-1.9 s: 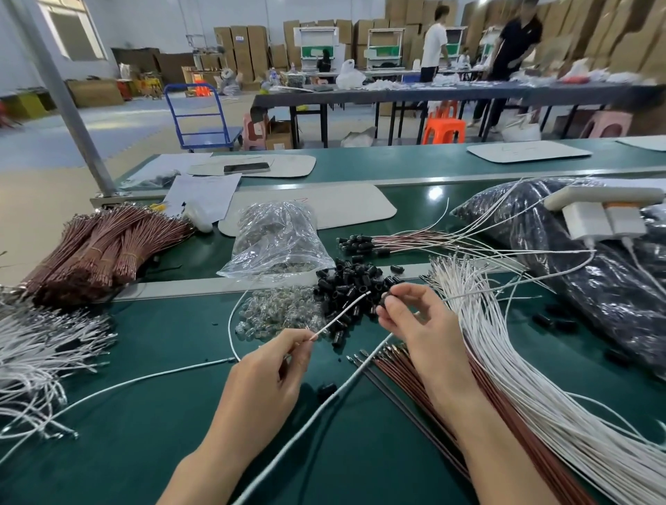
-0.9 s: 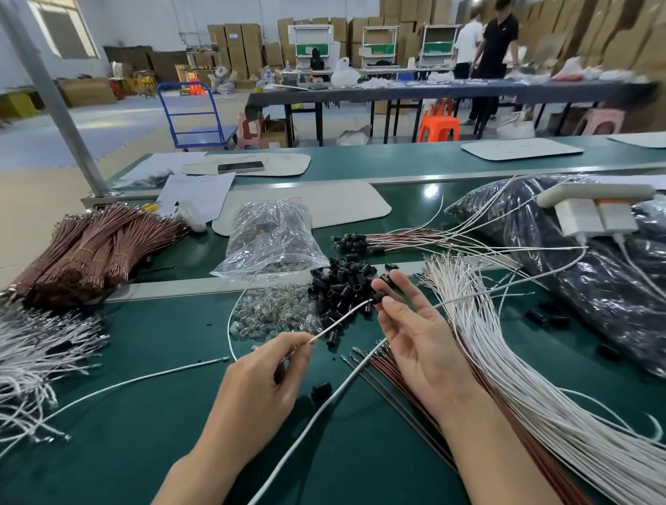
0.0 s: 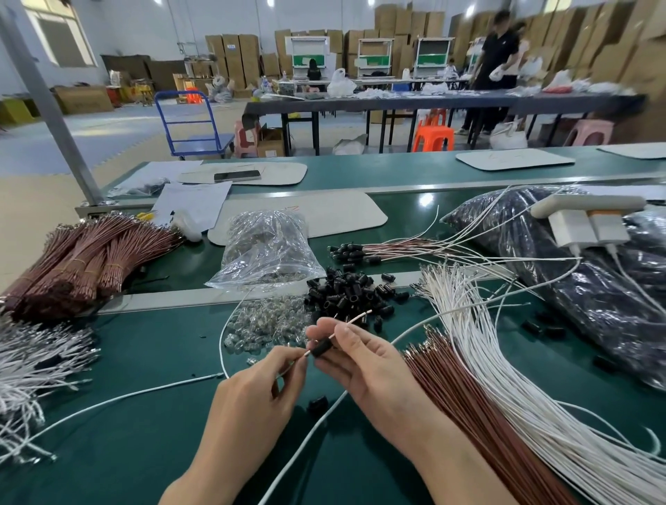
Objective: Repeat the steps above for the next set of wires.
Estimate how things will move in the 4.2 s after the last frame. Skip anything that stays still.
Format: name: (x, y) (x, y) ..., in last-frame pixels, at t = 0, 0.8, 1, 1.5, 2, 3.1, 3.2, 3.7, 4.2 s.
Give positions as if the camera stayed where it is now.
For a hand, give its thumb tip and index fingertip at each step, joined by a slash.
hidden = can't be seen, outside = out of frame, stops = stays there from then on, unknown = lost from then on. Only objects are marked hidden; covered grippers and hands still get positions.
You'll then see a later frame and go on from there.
white wire: (308, 354) (324, 348) (357, 331) (374, 300) (392, 308) (424, 289) (485, 287) (502, 286) (502, 294)
black plastic socket: (322, 347) (306, 360) (299, 359) (283, 345) (275, 338) (359, 302) (409, 287) (420, 292) (422, 295)
left hand: (305, 367)/(307, 367) (315, 367)/(308, 358) (309, 369)/(304, 356) (291, 355)/(290, 346) (284, 348)/(276, 337) (297, 348)/(301, 321) (312, 350)/(323, 342) (407, 432)/(397, 433) (409, 435)/(397, 438)
right hand: (335, 328)/(314, 320) (411, 296)/(399, 285) (470, 283)/(459, 271) (407, 292)/(383, 299) (445, 293)/(442, 288) (367, 306)/(358, 290) (415, 286)/(410, 274) (430, 289)/(423, 280) (431, 293)/(424, 285)

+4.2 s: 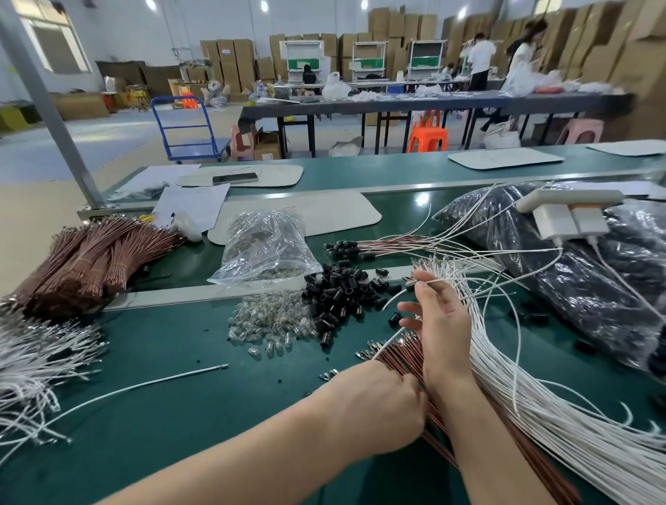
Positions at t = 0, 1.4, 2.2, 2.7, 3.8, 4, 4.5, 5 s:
white wire: (484, 281) (443, 283) (417, 290) (415, 305) (411, 310) (407, 313) stops
black plastic socket: (411, 284) (366, 295) (358, 300) (331, 314) (334, 314) (325, 319) (317, 325) (313, 332)
brown wire: hidden (257, 301) (295, 335) (293, 331) (319, 322) (360, 293) (355, 291) (352, 299)
left hand: (399, 414)/(389, 417) (260, 308)/(271, 304) (290, 346)/(293, 340) (285, 343)/(288, 338) (291, 344)/(301, 336) (296, 345)/(308, 346) (292, 344)/(307, 351) (297, 345)/(314, 344)
right hand: (419, 283)/(413, 275) (370, 303)/(363, 285) (362, 305)/(357, 284) (338, 317)/(332, 294) (341, 316)/(329, 296) (333, 321)/(320, 302) (325, 325)/(309, 308) (304, 345)/(298, 327)

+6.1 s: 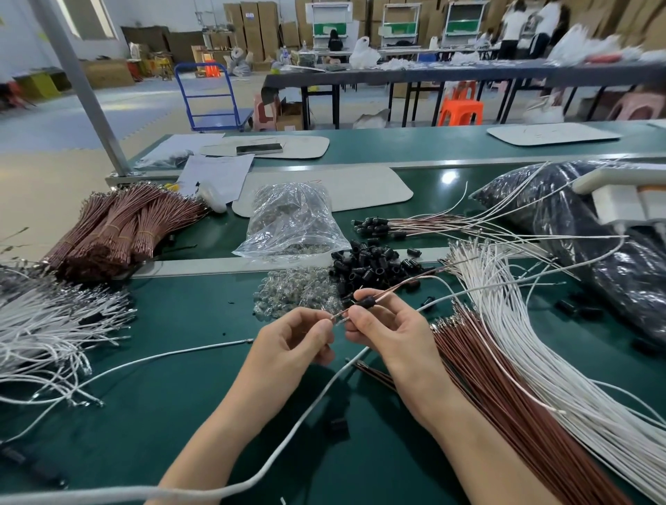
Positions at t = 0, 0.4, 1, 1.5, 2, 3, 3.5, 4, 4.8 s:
black plastic socket: (365, 302) (363, 305) (364, 306) (361, 303) (355, 306) (375, 296) (382, 290) (380, 292) (378, 294)
brown wire: (401, 283) (397, 282) (396, 284) (391, 275) (386, 274) (408, 275) (410, 270) (406, 283) (404, 284)
small clear bulb: hidden hidden hidden hidden hidden hidden (314, 318) (344, 315) (344, 315)
left hand: (327, 323)/(335, 325) (339, 330)/(341, 331) (337, 335)/(341, 335) (336, 336)/(345, 339) (336, 337)/(338, 340) (315, 320)/(318, 318) (320, 323)/(315, 319) (343, 325)/(346, 312) (344, 326)/(344, 312)
right hand: (352, 310)/(352, 297) (349, 312)/(348, 298) (347, 311)/(351, 301) (351, 309)/(343, 294) (337, 324)/(338, 301) (348, 309)/(344, 315) (359, 303)/(351, 305) (358, 303)/(349, 306) (356, 305)/(346, 310)

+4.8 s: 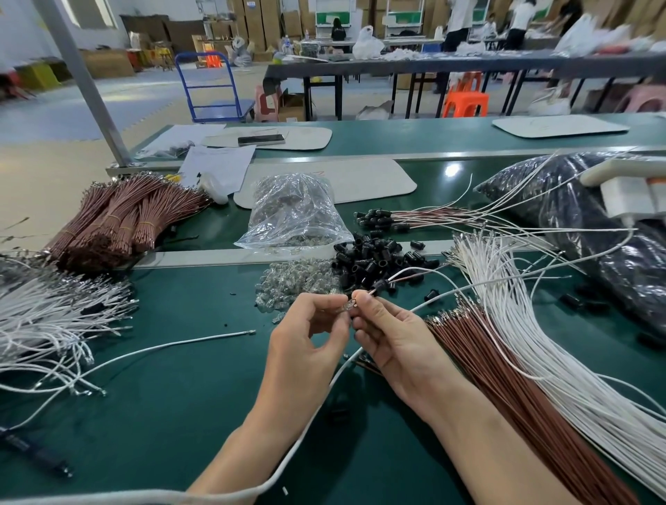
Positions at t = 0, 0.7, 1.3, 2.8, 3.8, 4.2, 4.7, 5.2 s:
white wire: (459, 291) (460, 291) (460, 292) (456, 298) (459, 304) stops
black plastic socket: (381, 285) (381, 286) (380, 287) (370, 288) (374, 292) (368, 291) (361, 291) (351, 300)
brown wire: (408, 276) (408, 279) (408, 280) (396, 281) (401, 286) (396, 286) (394, 281) (388, 279)
right hand: (359, 296)/(348, 301) (361, 299)/(348, 300) (357, 300)/(345, 301) (349, 298)/(339, 305) (351, 301)/(342, 309) (360, 286)/(338, 297) (367, 288)/(347, 278) (358, 296)/(333, 289)

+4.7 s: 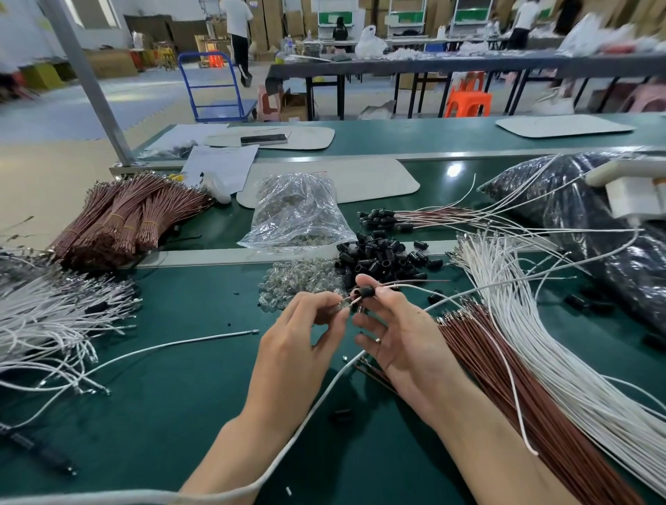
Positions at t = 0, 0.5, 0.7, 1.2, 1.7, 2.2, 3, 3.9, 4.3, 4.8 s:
white wire: (468, 312) (466, 310) (469, 311) (471, 311) (478, 327) (476, 327) (419, 297) (484, 177) (464, 164) (470, 193)
black plastic socket: (365, 292) (355, 301) (351, 307) (347, 304) (323, 309) (319, 315) (270, 284) (381, 206) (381, 201) (374, 206)
brown wire: (399, 282) (393, 280) (403, 285) (405, 295) (406, 310) (403, 311) (364, 289) (435, 207) (429, 209) (419, 210)
small clear bulb: (343, 303) (342, 309) (337, 312) (331, 305) (311, 310) (309, 316) hidden hidden hidden hidden
left hand: (345, 313)/(340, 305) (346, 318)/(344, 308) (340, 321)/(341, 311) (342, 312)/(334, 307) (334, 304)/(313, 330) (333, 305)/(315, 339) (270, 275)/(286, 306) (378, 208)/(378, 201) (380, 202)/(378, 199) (369, 202)/(368, 205)
right hand: (371, 288)/(351, 279) (362, 297)/(337, 290) (358, 303)/(334, 298) (361, 297)/(361, 289) (348, 305)/(344, 301) (351, 306)/(345, 307) (373, 284)/(360, 281) (509, 159)/(500, 167) (544, 117)/(542, 121) (512, 180)/(505, 178)

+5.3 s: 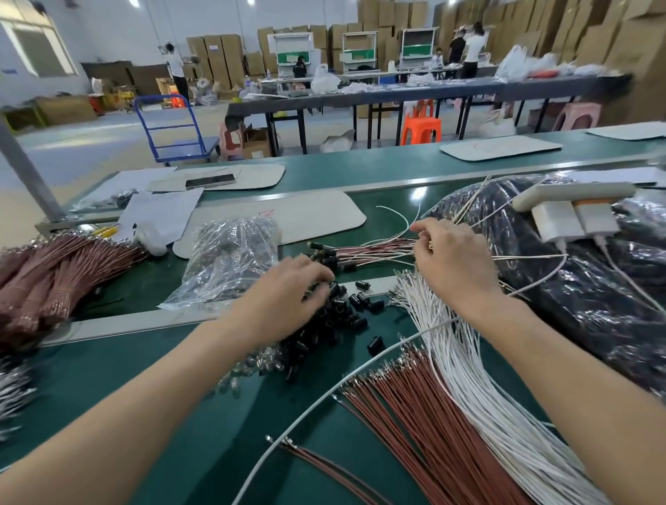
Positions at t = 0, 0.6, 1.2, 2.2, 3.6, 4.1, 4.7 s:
brown wire: hidden hidden (417, 363) (258, 294) (118, 341) (199, 359) (220, 359)
black plastic socket: hidden hidden hidden hidden (307, 354) (308, 349) (289, 359)
left hand: (329, 288)/(333, 275) (374, 344)/(393, 327) (239, 367)/(242, 345) (258, 377)/(271, 360) (138, 351)/(168, 345) (185, 356)/(207, 351) (198, 355)/(217, 351)
right hand: (421, 235)/(414, 223) (411, 336)/(413, 333) (409, 358)/(409, 354) (280, 272)/(284, 250) (310, 363)/(305, 342) (311, 361)/(304, 337) (294, 369)/(287, 348)

